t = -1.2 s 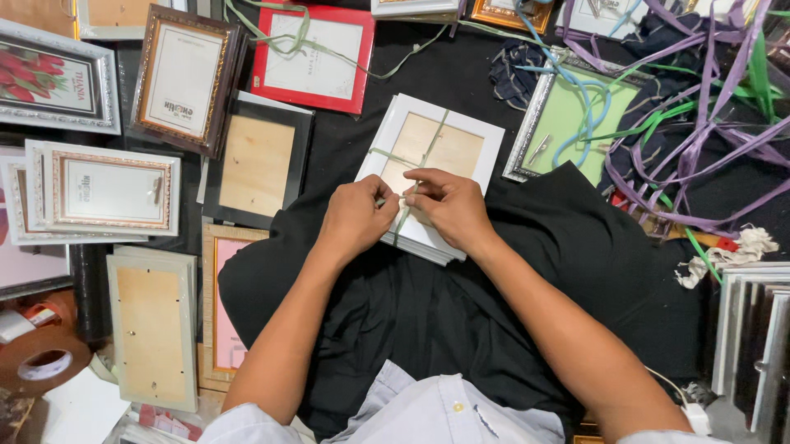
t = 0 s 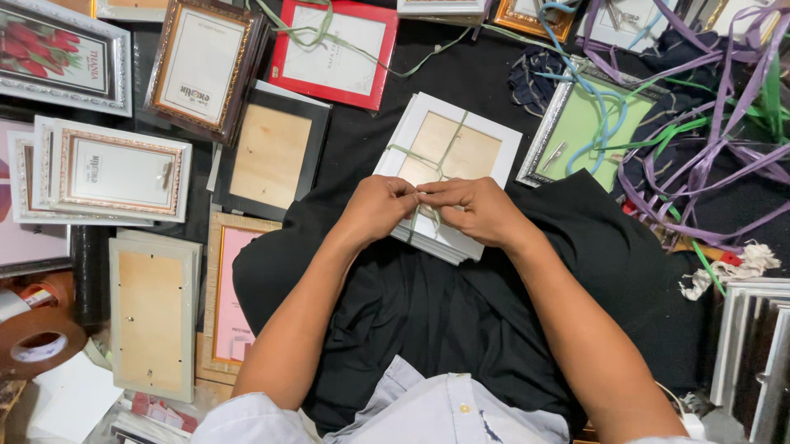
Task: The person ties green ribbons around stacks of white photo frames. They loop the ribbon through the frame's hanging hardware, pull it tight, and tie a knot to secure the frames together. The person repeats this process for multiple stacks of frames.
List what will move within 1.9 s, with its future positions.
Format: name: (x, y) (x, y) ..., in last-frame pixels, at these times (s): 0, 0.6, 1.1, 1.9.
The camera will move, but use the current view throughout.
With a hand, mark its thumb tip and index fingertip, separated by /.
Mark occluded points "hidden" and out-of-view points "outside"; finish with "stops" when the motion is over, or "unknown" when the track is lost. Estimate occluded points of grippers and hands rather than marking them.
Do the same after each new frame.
left hand: (416, 200)/(417, 205) (419, 201)/(418, 207) (420, 207)/(417, 212) (413, 235)/(413, 245)
right hand: (442, 209)/(420, 198) (429, 197)/(426, 192) (432, 193)/(425, 174) (437, 185)/(433, 182)

